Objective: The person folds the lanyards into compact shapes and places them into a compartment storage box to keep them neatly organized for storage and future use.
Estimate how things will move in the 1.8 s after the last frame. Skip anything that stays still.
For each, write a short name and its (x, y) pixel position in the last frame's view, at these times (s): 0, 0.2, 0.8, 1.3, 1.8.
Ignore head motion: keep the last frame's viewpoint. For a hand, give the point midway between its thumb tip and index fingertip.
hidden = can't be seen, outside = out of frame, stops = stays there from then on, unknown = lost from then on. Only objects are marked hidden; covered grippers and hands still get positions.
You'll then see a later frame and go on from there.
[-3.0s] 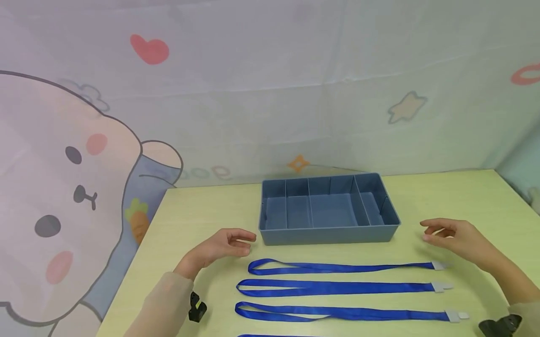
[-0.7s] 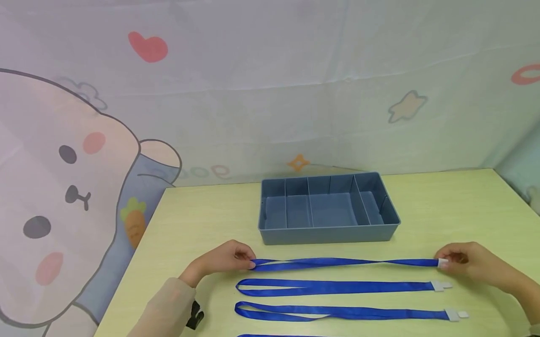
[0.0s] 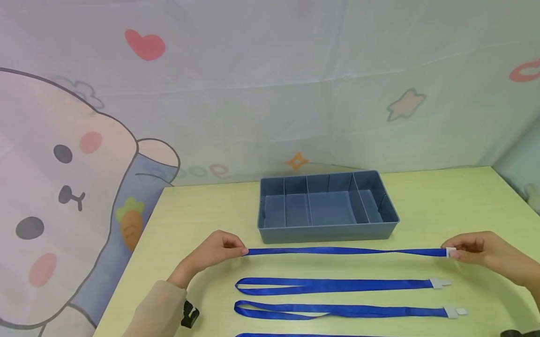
blue lanyard with white clip: (348, 251) (348, 250) (348, 245) (348, 242) (351, 237)
left hand: (247, 248) (246, 245) (245, 239) (244, 239) (240, 234)
right hand: (432, 244) (432, 244) (434, 236) (437, 233) (439, 226)

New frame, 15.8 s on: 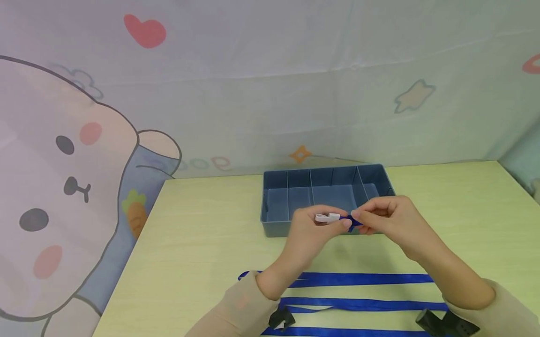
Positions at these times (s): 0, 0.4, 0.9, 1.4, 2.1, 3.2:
left hand: (343, 217) (338, 213) (340, 213) (339, 214) (333, 217) (322, 220)
right hand: (347, 214) (343, 211) (343, 211) (340, 210) (342, 215) (362, 236)

